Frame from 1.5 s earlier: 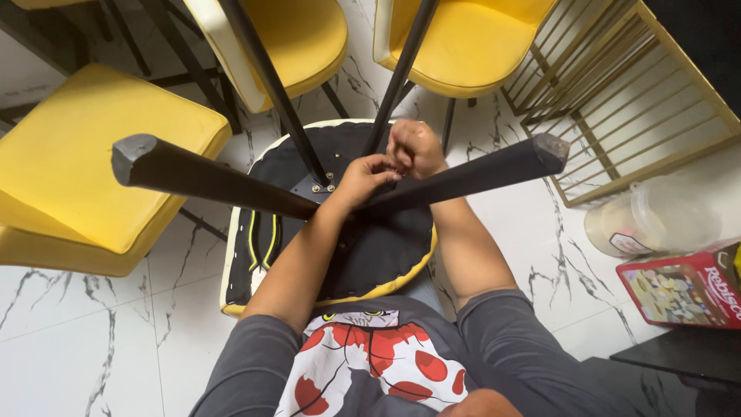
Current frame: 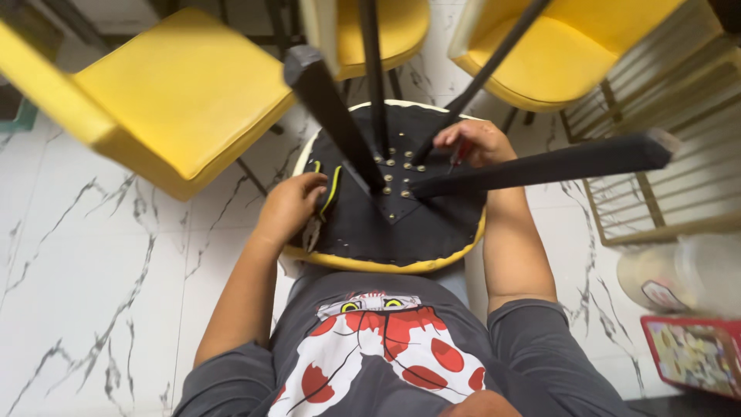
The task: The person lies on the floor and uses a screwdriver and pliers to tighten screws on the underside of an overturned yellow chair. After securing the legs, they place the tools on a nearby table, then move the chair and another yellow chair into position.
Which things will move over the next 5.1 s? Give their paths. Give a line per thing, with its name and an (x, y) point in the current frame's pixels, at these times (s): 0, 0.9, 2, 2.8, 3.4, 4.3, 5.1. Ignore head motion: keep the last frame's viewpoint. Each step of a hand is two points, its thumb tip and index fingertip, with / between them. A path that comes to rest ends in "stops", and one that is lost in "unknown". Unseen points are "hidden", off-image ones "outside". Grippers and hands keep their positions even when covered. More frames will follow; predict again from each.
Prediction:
overturned yellow chair with black legs: (396, 183) (394, 182) (389, 186) (383, 170) (382, 181) stops
red-handled screwdriver: (455, 152) hidden (450, 214) (419, 224) (388, 235) stops
black and yellow pliers: (321, 203) (331, 192) (333, 211) (426, 193) (426, 162) (429, 179) (414, 169)
left hand: (323, 189)/(324, 179) (346, 218)/(318, 163) (331, 241)/(333, 191) (414, 221)/(425, 173) (363, 158)/(333, 114) (385, 170)/(377, 177) (386, 169)/(379, 172)
right hand: (466, 131)/(453, 140) (472, 93)/(461, 93) (487, 204)/(491, 197) (430, 212)/(425, 183) (423, 154)/(424, 133) (422, 177)/(446, 148) (409, 178)/(417, 135)

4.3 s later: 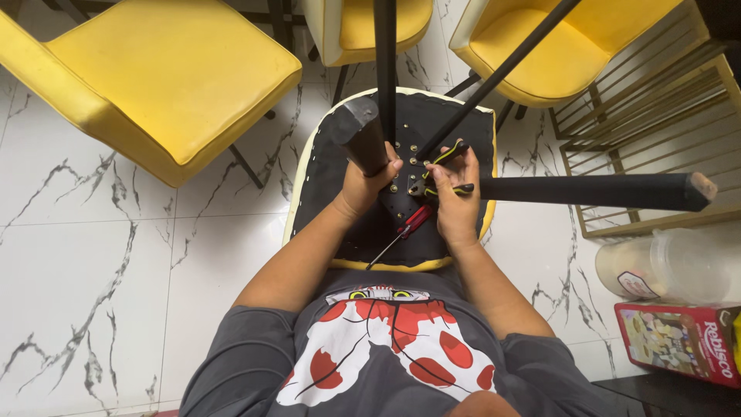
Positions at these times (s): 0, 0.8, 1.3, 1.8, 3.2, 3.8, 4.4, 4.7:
black and yellow pliers: (441, 174) (428, 164) (423, 169) (432, 165) (429, 161) (420, 157) (411, 153) (422, 165)
right hand: (436, 172)/(460, 144) (422, 173)/(432, 130) (408, 174)/(432, 139) (430, 167)/(443, 131) (430, 162)/(455, 126) (416, 162)/(442, 121) (407, 157)/(415, 119) (419, 160)/(445, 130)

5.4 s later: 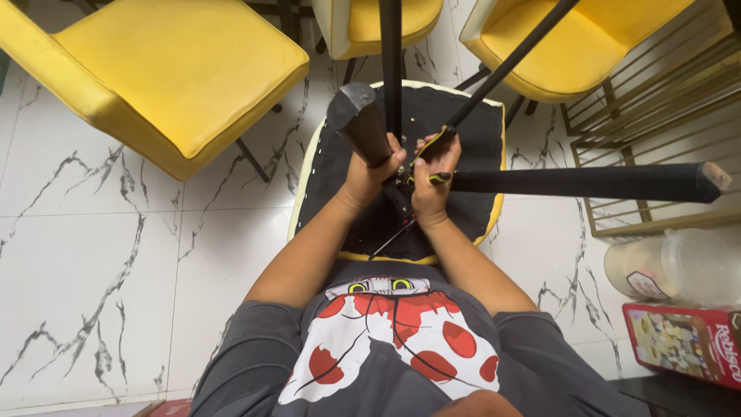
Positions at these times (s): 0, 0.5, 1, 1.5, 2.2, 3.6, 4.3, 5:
black and yellow pliers: (428, 162) (415, 155) (432, 153) (425, 135) (415, 136) stops
left hand: (403, 156)/(396, 162) (400, 155)/(394, 162) (403, 156)/(395, 161) (402, 158)/(396, 162) (402, 157)/(395, 162) (392, 167)/(401, 145) (403, 124)/(410, 101) (400, 135)/(401, 116)
right hand: (417, 161)/(445, 128) (411, 159)/(417, 119) (423, 139)/(429, 117) (420, 124)/(424, 106) (409, 135)/(414, 109) (415, 140)/(399, 100) (422, 149)/(409, 96) (407, 149)/(417, 85)

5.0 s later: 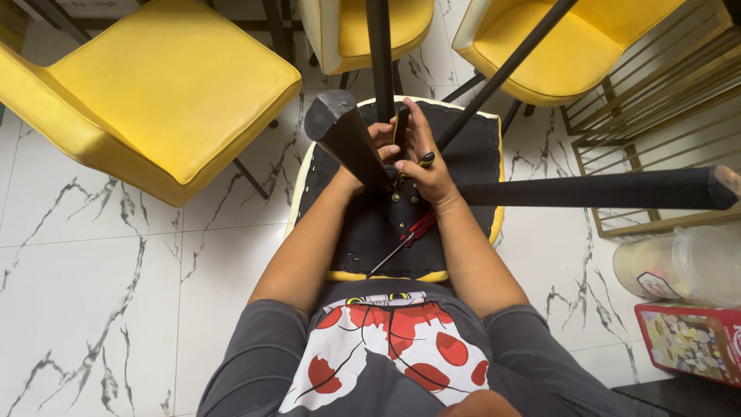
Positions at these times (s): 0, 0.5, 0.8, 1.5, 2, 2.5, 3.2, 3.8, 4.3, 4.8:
black and yellow pliers: (408, 148) (413, 146) (418, 142) (435, 146) (440, 143) (445, 145) (438, 152) (427, 155) (420, 141) (441, 132)
left hand: (395, 150)/(395, 130) (402, 147)/(405, 123) (405, 144)/(409, 116) (425, 141)/(436, 116) (431, 144)/(444, 124) (430, 155)/(445, 121) (426, 154)/(437, 141) (425, 154)/(437, 145) (421, 144)/(428, 135) (427, 146)/(432, 132)
right hand: (401, 168)/(408, 101) (406, 159)/(420, 103) (417, 162)/(419, 98) (428, 163)/(458, 100) (424, 142)/(460, 100) (433, 145)/(467, 105) (424, 152)/(464, 104) (511, 162)/(508, 135) (414, 158)/(416, 97) (436, 137)/(436, 110)

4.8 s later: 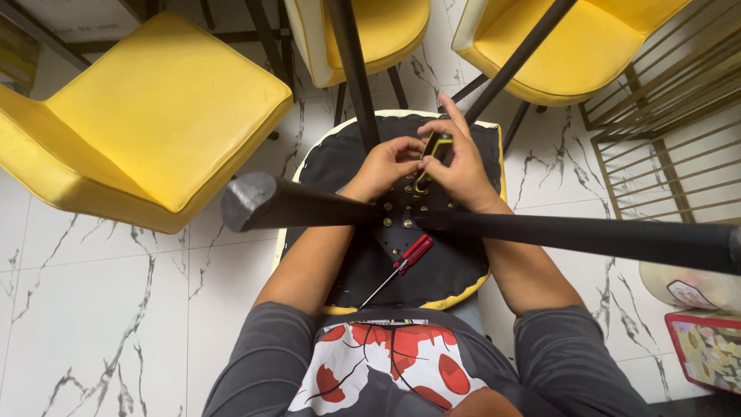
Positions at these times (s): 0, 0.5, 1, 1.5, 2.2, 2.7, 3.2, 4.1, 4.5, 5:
black and yellow pliers: (432, 154) (462, 165) (454, 167) (441, 165) (423, 155) (444, 156) (432, 158) (431, 161) (434, 165) (429, 146)
left hand: (420, 166)/(425, 151) (427, 169)/(440, 153) (421, 172)/(436, 157) (415, 160)/(429, 141) (407, 150)/(409, 111) (429, 158)/(435, 108) (419, 146)/(423, 103) (418, 154)/(421, 113) (426, 147)/(436, 116) (424, 139)/(421, 93)
right hand: (423, 163)/(421, 134) (473, 160)/(476, 122) (468, 171)/(479, 120) (446, 178)/(433, 138) (430, 167)/(403, 131) (441, 162)/(432, 132) (430, 161)/(414, 138) (429, 165)/(410, 145) (430, 163)/(420, 143) (417, 147)/(406, 122)

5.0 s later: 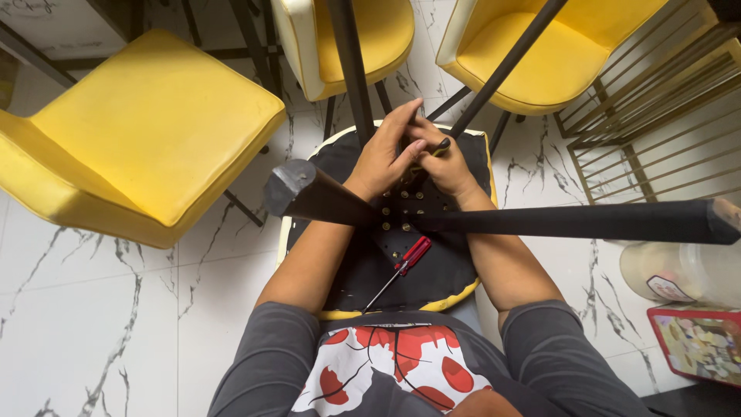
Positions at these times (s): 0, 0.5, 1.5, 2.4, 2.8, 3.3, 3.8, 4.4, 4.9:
black and yellow pliers: (426, 151) (430, 143) (426, 148) (431, 140) (417, 136) (423, 137) (427, 148) (426, 149) (412, 162)
left hand: (422, 144)/(418, 101) (431, 130)/(424, 89) (423, 129)/(424, 98) (421, 150)/(418, 107) (411, 141)/(407, 99) (416, 135)/(409, 90) (428, 136)/(426, 97) (418, 138)/(418, 109) (401, 139)/(406, 112)
right hand: (414, 153)/(402, 129) (418, 140)/(405, 119) (417, 149)/(403, 126) (419, 148)/(417, 113) (408, 144)/(397, 104) (415, 148)/(392, 111) (404, 138)/(401, 119) (407, 151)/(399, 124) (413, 168)/(391, 150)

